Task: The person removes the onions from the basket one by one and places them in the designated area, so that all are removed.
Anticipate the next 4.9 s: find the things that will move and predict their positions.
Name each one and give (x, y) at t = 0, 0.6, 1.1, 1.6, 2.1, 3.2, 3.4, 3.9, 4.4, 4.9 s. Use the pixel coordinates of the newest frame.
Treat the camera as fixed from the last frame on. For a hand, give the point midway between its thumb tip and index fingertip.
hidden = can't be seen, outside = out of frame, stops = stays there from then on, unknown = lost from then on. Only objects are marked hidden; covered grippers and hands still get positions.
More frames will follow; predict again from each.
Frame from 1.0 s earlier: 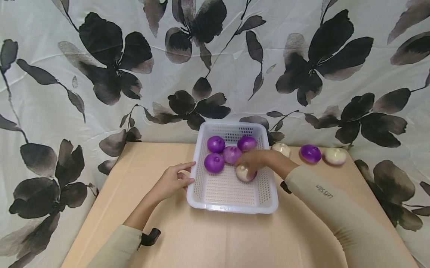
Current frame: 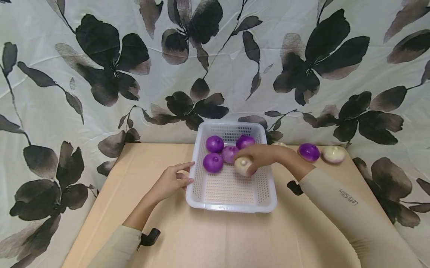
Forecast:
white onion: (244, 166) (269, 155) (289, 153) (288, 166) (283, 169) stops
right hand: (239, 169) (264, 156) (287, 152) (285, 163) (279, 165) (280, 166) (279, 166) (288, 161) (273, 145) (244, 147)

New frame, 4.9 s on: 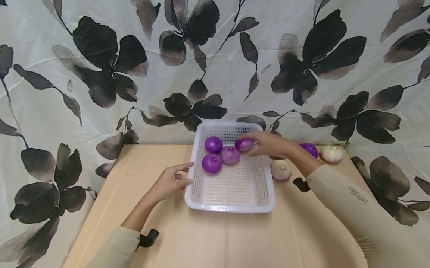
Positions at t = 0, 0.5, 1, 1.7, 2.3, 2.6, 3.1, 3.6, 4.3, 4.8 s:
purple onion: (212, 164) (212, 164) (212, 164) (211, 167) (211, 170) (210, 172) (210, 173) (210, 172) (230, 160) (267, 157)
right hand: (242, 148) (223, 151) (207, 159) (209, 164) (207, 169) (204, 173) (202, 175) (204, 174) (223, 161) (261, 156)

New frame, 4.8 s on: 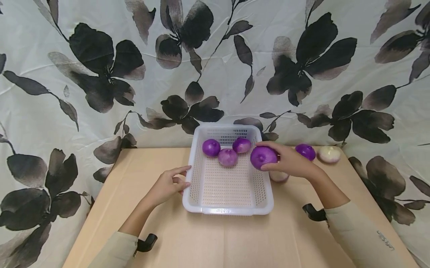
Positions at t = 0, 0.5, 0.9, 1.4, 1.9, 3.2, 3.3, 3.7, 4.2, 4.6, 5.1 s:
purple onion: (263, 158) (302, 161) (311, 168) (310, 173) stops
right hand: (258, 157) (297, 159) (308, 165) (308, 169) (310, 169) (319, 158) (316, 154) (286, 141) (247, 141) (229, 146) (225, 151)

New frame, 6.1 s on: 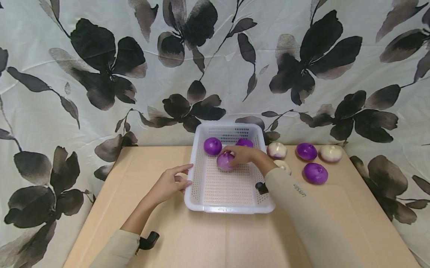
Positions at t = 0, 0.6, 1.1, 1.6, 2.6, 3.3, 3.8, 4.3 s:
light purple onion: (226, 162) (223, 164) (221, 163) (227, 158) (261, 148) (312, 151) (340, 161) (343, 173)
right hand: (224, 161) (219, 164) (217, 162) (222, 158) (258, 146) (311, 149) (339, 157) (342, 169)

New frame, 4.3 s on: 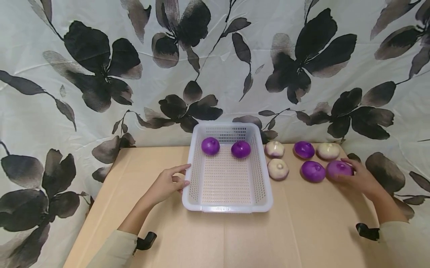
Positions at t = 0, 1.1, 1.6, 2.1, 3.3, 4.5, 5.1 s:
right hand: (339, 167) (340, 167) (347, 160) (322, 147) (242, 134) (234, 143) (233, 147)

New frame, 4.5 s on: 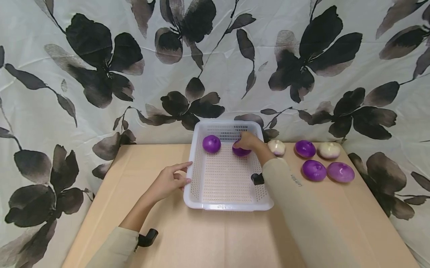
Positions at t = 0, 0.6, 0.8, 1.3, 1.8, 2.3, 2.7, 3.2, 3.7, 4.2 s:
dark purple onion: (241, 148) (239, 148) (238, 147) (236, 147) (240, 140) (249, 133) (269, 142) (290, 158) (290, 178) (289, 191)
right hand: (236, 142) (234, 145) (231, 145) (229, 146) (232, 138) (240, 130) (260, 139) (281, 156) (284, 178) (284, 191)

